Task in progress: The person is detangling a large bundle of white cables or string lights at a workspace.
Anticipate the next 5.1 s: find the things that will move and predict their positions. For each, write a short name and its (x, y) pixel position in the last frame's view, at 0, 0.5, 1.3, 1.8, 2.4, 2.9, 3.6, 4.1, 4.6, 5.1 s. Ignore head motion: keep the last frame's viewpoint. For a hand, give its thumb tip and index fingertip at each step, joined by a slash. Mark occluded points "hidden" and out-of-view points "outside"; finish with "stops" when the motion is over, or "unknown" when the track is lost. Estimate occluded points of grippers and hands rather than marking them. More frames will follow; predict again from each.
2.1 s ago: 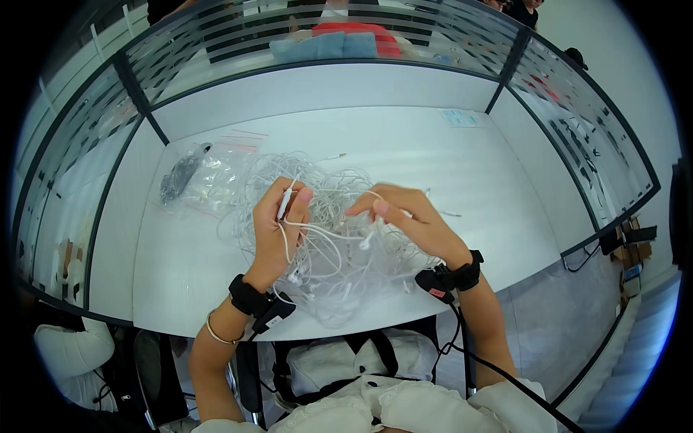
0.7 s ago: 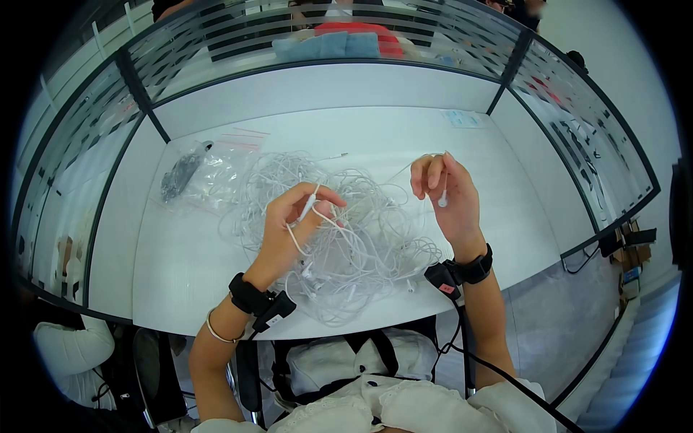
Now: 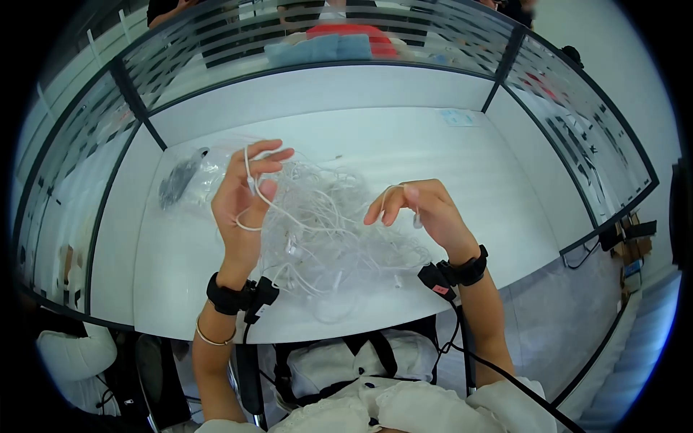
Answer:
tangled bundle of white earphone cables: (323, 227) (314, 191) (324, 207) (324, 205) stops
left hand: (275, 181)/(278, 167) (309, 69)/(308, 58) (284, 209)/(260, 219) (294, 253)/(285, 265) (310, 266)/(313, 263) (324, 272)/(353, 238) (327, 241)/(331, 259) (343, 237)/(322, 259) (338, 253)/(330, 248) (336, 248)/(335, 239)
right hand: (411, 182)/(394, 227) (441, 137)/(411, 164) (413, 191)/(409, 201) (418, 171)/(404, 187) (442, 196)/(433, 210) (443, 214)/(440, 227) (407, 211)/(407, 227) (432, 197)/(427, 210) (447, 190)/(441, 206) (460, 193)/(449, 209)

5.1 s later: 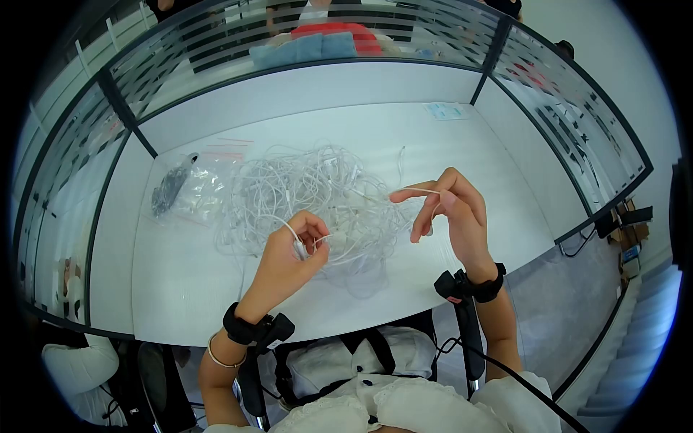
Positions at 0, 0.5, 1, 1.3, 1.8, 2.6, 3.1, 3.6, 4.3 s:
left hand: (327, 248)/(325, 238) (323, 251)/(320, 242) (323, 256)/(319, 246) (321, 254)/(320, 239) (318, 250)/(314, 234) (315, 246)/(308, 232) (313, 246)/(305, 232) (314, 247)/(307, 232) (312, 244)/(299, 230)
right hand: (448, 186)/(438, 203) (450, 186)/(443, 200) (414, 232)/(415, 243) (369, 252)/(363, 249) (344, 250)/(337, 242) (358, 196)/(353, 217) (333, 250)/(316, 229) (332, 239)/(322, 231) (323, 230)/(321, 218)

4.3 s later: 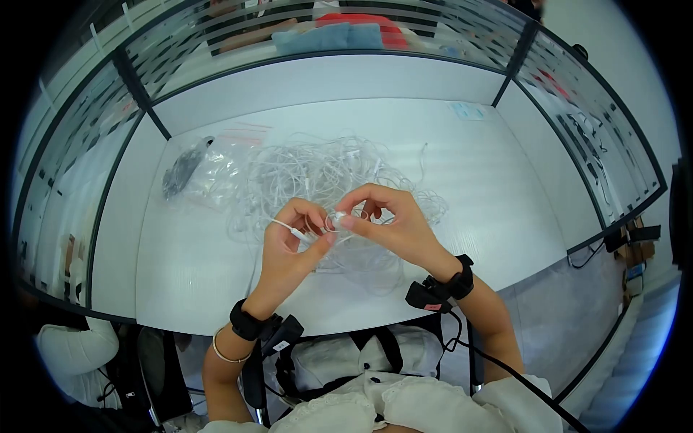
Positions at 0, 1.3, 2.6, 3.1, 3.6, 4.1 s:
tangled bundle of white earphone cables: (328, 193) (328, 194) (345, 210) (342, 207) (342, 204) (332, 197)
left hand: (333, 237)/(321, 222) (337, 232)/(333, 219) (336, 150)/(311, 136) (345, 192)/(343, 175) (334, 198)/(327, 206) (246, 153)/(229, 179)
right hand: (346, 224)/(344, 211) (346, 224)/(348, 213) (356, 192)/(355, 185) (376, 161)/(376, 164) (407, 136)/(400, 150) (428, 134)/(422, 145)

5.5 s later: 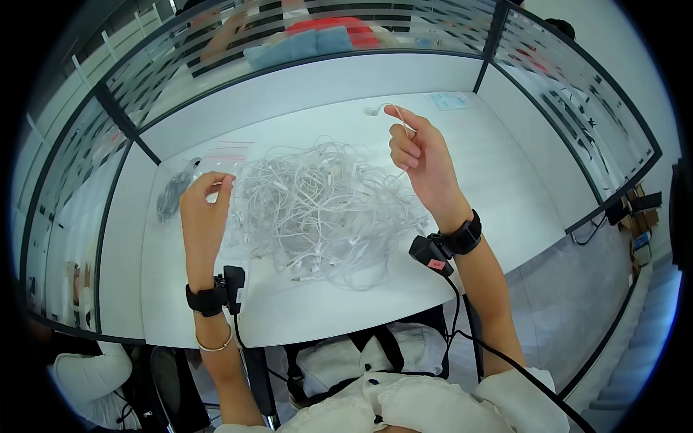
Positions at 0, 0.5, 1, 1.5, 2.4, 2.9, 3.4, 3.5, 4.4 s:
left hand: (228, 180)/(230, 180) (372, 197)/(379, 181) (337, 199)/(338, 197) (330, 198)/(332, 199) (334, 201)/(333, 195) (326, 198)/(331, 189) (326, 192)/(326, 185) (322, 188)/(325, 183) (315, 185)/(327, 193)
right hand: (409, 112)/(383, 116) (417, 117)/(398, 113) (442, 112)/(434, 150) (371, 183)/(381, 207) (342, 196)/(355, 200) (338, 191)/(330, 195) (374, 135)/(369, 138) (399, 115)/(391, 121) (437, 96)/(417, 102)

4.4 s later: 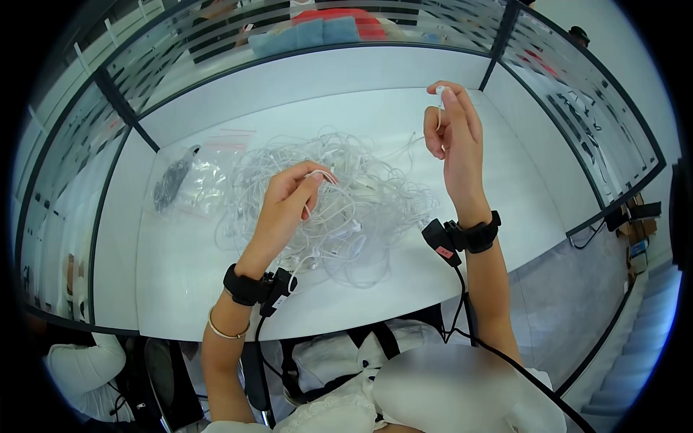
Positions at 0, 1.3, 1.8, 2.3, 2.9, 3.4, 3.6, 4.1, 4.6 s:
tangled bundle of white earphone cables: (328, 202) (331, 200) (323, 205) (316, 208) (311, 209) (307, 210) stops
left hand: (320, 175)/(332, 184) (327, 179)/(333, 200) (327, 174)/(335, 189) (327, 174)/(335, 184) (317, 167)/(327, 182) (319, 169)/(325, 185) (318, 168)/(324, 184) (316, 169)/(321, 188) (335, 186)/(335, 209)
right hand: (450, 89)/(429, 94) (449, 90)/(431, 94) (342, 193)/(330, 195) (343, 187)/(326, 170) (336, 199)/(332, 188) (352, 202)/(349, 194) (364, 170)/(346, 161) (411, 108)/(387, 154) (432, 104)/(380, 172)

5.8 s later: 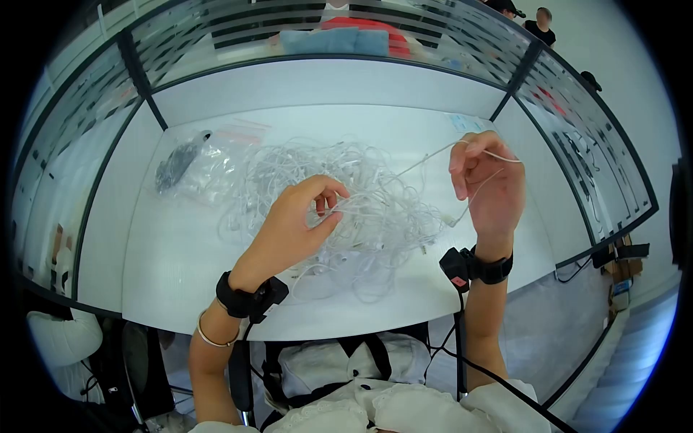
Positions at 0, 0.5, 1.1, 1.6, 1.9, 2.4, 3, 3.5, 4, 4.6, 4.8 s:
tangled bundle of white earphone cables: (338, 214) (335, 212) (336, 214) (334, 213) (335, 209) (335, 213) (332, 214) (338, 211) (343, 201) (330, 195) (330, 200)
left hand: (337, 217)/(344, 198) (323, 213)/(326, 201) (316, 187)/(320, 190) (320, 204)/(317, 197) (312, 205)/(318, 200) (316, 215)/(324, 217) (313, 214)/(332, 215) (298, 211)/(325, 217) (327, 235)/(332, 232) (162, 156)/(179, 153) (197, 152)/(209, 145)
right hand: (507, 149)/(465, 154) (501, 167)/(453, 139) (437, 155)/(422, 134) (415, 222)/(376, 205) (386, 254)/(360, 258) (342, 199)/(332, 190) (341, 174)/(342, 174) (418, 75)/(401, 81) outside (557, 34)/(541, 26) (538, 47)/(520, 41)

